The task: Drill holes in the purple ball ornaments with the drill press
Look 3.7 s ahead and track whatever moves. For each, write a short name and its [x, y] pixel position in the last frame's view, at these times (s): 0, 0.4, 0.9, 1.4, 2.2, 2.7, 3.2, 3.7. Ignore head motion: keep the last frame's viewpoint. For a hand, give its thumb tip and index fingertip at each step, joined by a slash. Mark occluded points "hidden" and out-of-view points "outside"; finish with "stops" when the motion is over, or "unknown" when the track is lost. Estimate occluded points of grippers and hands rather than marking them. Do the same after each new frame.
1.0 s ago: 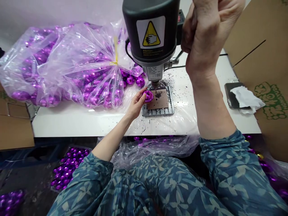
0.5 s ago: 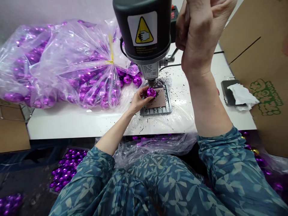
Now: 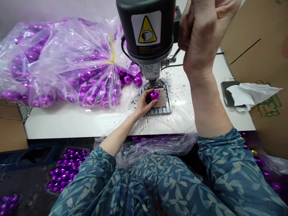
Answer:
purple ball ornament: [138, 80] [138, 80] [138, 80] [138, 80] [138, 80] [138, 80] [137, 80] [141, 95]
drill press feed lever: [177, 52] [173, 57] [174, 63] [175, 52] hidden hidden [176, 51] [176, 51]
left hand: [158, 100]/[153, 90] [158, 100]/[153, 90] [158, 99]/[153, 91] [157, 99]/[152, 91] [146, 153]/[149, 144] [155, 157]/[161, 158] [134, 80]/[135, 79] [138, 93]/[137, 89]

